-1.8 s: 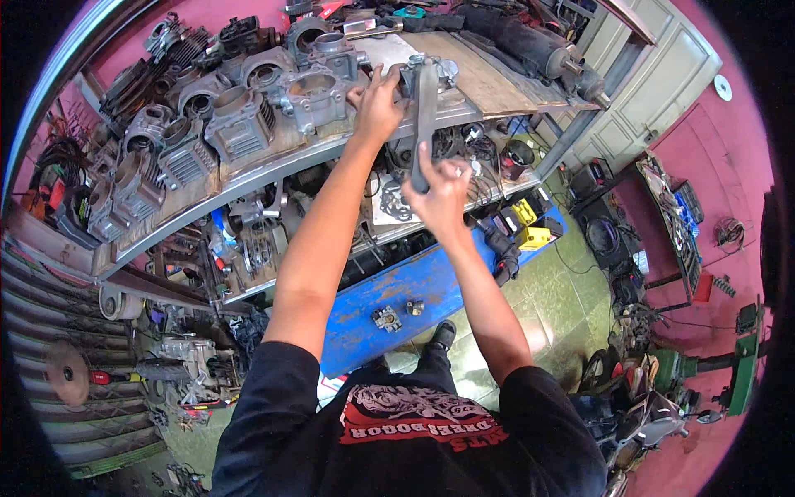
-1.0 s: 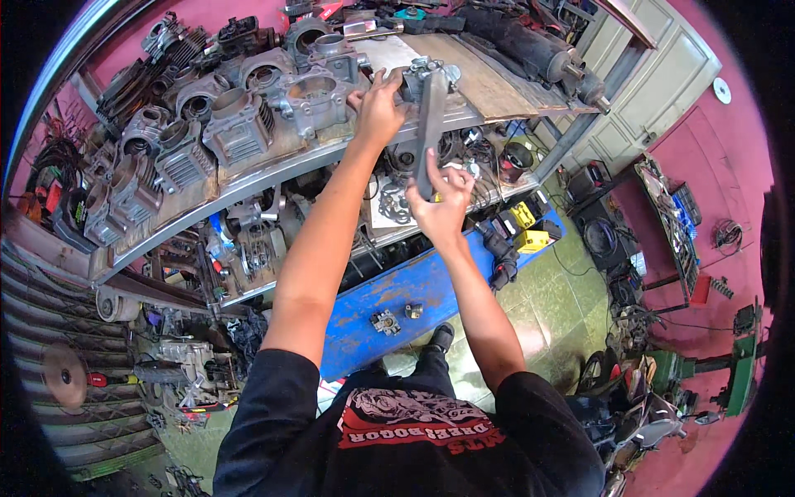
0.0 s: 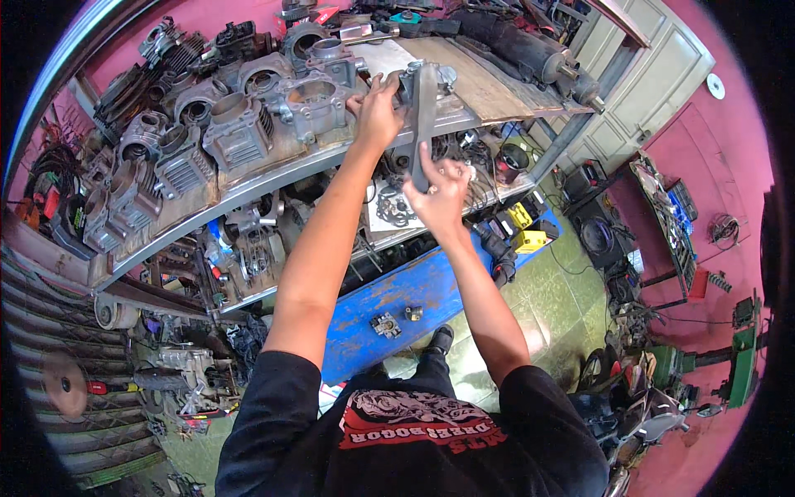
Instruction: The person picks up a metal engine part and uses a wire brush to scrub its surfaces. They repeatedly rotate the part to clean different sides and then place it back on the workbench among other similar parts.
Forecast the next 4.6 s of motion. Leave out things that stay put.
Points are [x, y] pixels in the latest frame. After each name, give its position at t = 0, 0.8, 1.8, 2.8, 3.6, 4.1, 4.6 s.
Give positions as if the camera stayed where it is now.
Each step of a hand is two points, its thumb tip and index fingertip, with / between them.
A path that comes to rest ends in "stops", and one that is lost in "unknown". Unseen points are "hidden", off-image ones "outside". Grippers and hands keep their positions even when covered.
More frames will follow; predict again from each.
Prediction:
wire brush: [424, 124] [476, 85] [481, 80] [486, 89] stops
silver carburetor with flared round inlet: [427, 80] [426, 87] [412, 84] [414, 87] stops
left hand: [405, 111]/[397, 75] [410, 113]/[399, 77] [390, 114]/[401, 81] [402, 118]/[396, 87] [303, 130]/[294, 98] [300, 127]/[293, 99] [309, 119]/[315, 104]
right hand: [408, 178]/[423, 144] [477, 107]/[483, 89] [492, 98]/[501, 78] [427, 97]/[431, 65] [334, 112]/[326, 94] [331, 110]/[330, 90] [335, 112]/[342, 100]

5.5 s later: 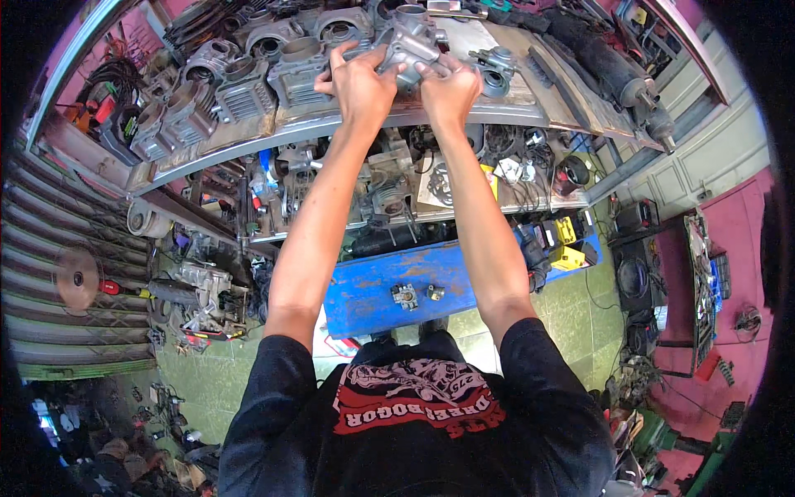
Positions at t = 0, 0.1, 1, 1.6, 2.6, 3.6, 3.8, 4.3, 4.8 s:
smooth gray engine cylinder block: [411, 52] [406, 52] [380, 76] [377, 77] [375, 73] [361, 74] [366, 75] [365, 65] [365, 65]
left hand: [405, 66]/[388, 50] [403, 66]/[381, 54] [376, 92]/[365, 61] [354, 80]/[351, 53] [351, 75]/[349, 49] [338, 76]/[334, 50] [352, 73]/[349, 52] [468, 68]/[473, 43] [468, 72]/[480, 49]
right hand: [416, 61]/[430, 59] [416, 56]/[427, 49] [400, 83]/[399, 58] [405, 68]/[393, 52] [396, 66]/[389, 49] [381, 68]/[376, 47] [385, 73]/[384, 49] [491, 75]/[508, 44] [492, 83]/[509, 51]

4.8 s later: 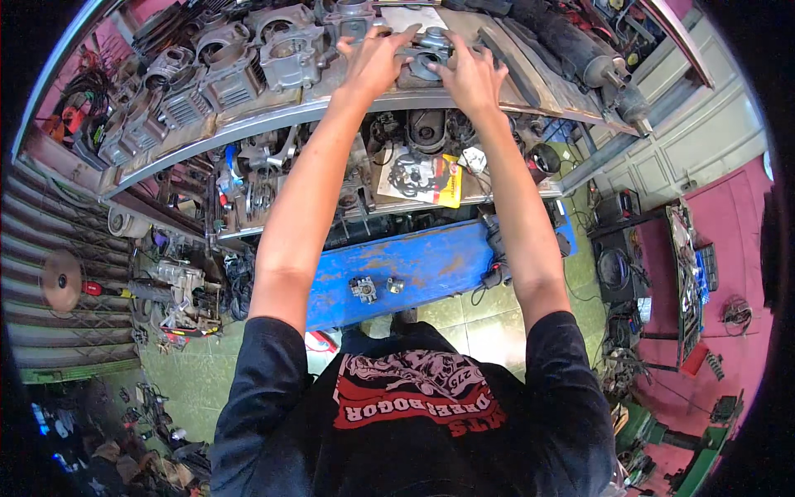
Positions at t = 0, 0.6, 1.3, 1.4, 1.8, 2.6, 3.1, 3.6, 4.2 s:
silver carburetor with flared round inlet: [427, 52] [374, 53] [363, 47] [361, 46] [362, 46] [361, 46] [363, 52] [358, 52] [355, 47]
left hand: [406, 58]/[418, 33] [347, 65]/[363, 42] [335, 61]/[349, 40] [334, 58]/[348, 37] [336, 57]/[343, 41] [315, 33]/[312, 29] [324, 17]/[324, 16] [321, 20]/[319, 15] [345, 51]/[340, 37]
right hand: [431, 66]/[449, 32] [381, 72]/[383, 30] [377, 65]/[370, 26] [380, 61]/[372, 26] [379, 57]/[373, 25] [386, 31]/[380, 9] [381, 29]/[368, 16] [379, 30]/[365, 16] [373, 53]/[371, 37]

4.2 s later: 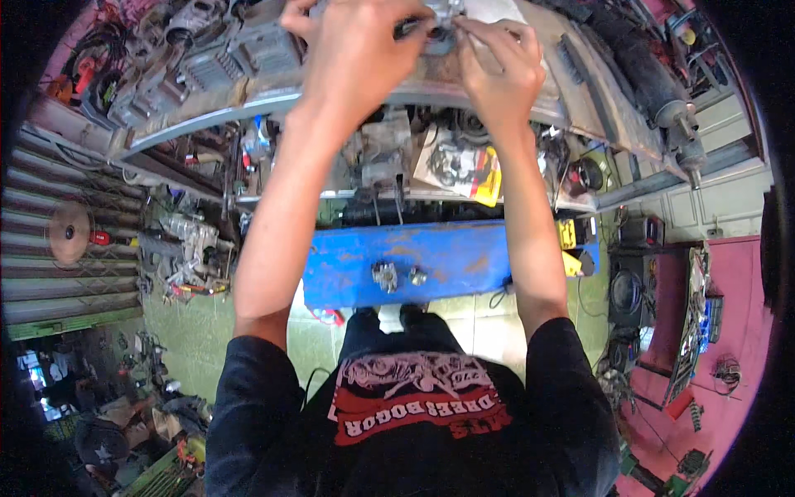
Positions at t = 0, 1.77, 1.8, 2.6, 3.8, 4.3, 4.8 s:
wire brush: [591, 84] [591, 84] [591, 84] [591, 84] [591, 84] [595, 79] [609, 73]
small silver carburetor body: [385, 276] [385, 288] [386, 288] [475, 229] [547, 63] stops
left hand: [427, 31]/[422, 11] [379, 282]/[379, 275] [379, 283]/[379, 275] [454, 221]/[460, 212] [525, 71]/[528, 39] [522, 76]/[524, 43] [521, 79]/[524, 44]
right hand: [457, 39]/[459, 20] [387, 308]/[389, 296] [387, 309]/[391, 296] [478, 254]/[500, 230] [571, 91]/[568, 58] [594, 110]/[616, 113] [603, 94]/[625, 103]

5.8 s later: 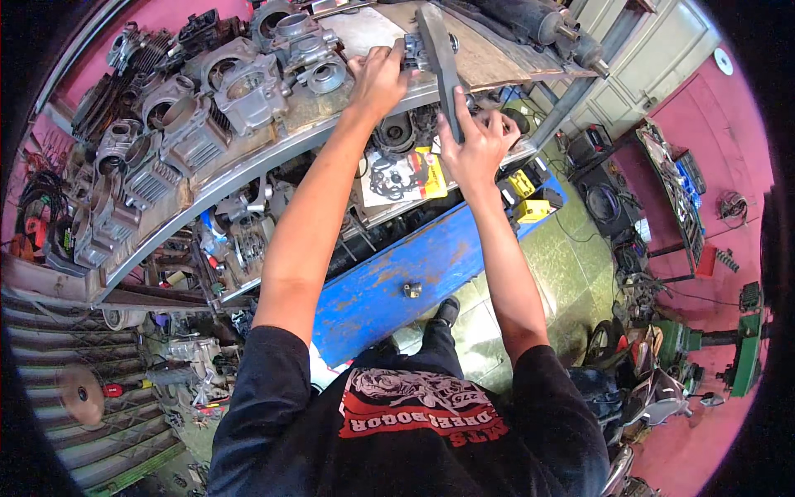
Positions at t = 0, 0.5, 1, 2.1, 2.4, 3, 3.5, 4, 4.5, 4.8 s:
wire brush: [443, 71] [447, 59] [456, 72] [462, 78] [456, 81] [451, 93] [466, 77] [450, 95] [457, 99] [457, 99]
left hand: [415, 73]/[402, 44] [405, 69]/[407, 50] [397, 71]/[401, 50] [400, 68]/[400, 50] [397, 68]/[399, 52] [401, 65]/[401, 50] [402, 66]/[401, 51] [403, 68]/[401, 52] [411, 65]/[404, 48] [425, 56]/[406, 53]
right hand: [441, 117]/[457, 88] [436, 103]/[451, 74] [438, 121]/[457, 91] [439, 126]/[458, 100] [435, 124]/[456, 97] [431, 140]/[453, 112] [441, 119]/[467, 94] [436, 145]/[456, 117] stops

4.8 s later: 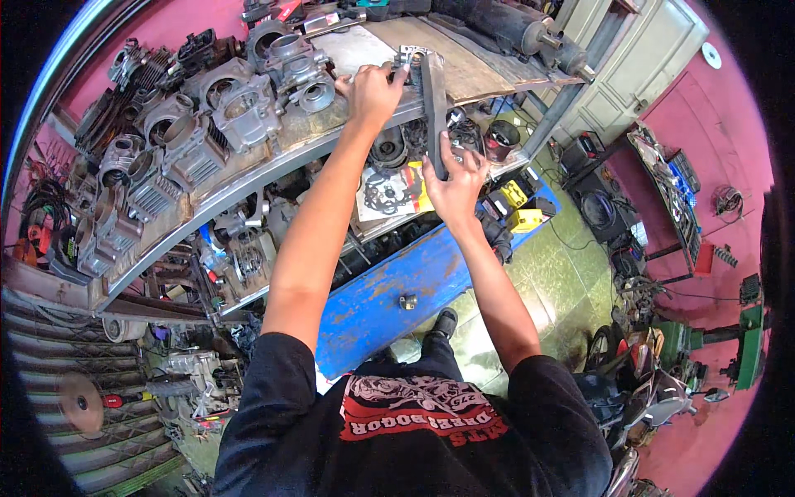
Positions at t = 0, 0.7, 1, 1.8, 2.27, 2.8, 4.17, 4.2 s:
wire brush: [435, 113] [444, 122] [450, 119] [415, 73] [432, 79] [424, 107] [429, 117] [435, 112]
left hand: [410, 72]/[393, 70] [399, 85]/[392, 69] stops
right hand: [425, 160]/[443, 134] [438, 168]/[454, 142] [445, 166]/[462, 140] [418, 115]/[424, 85] [424, 129]/[435, 100] [421, 156]/[430, 127] [428, 164]/[440, 135] [432, 162]/[443, 132]

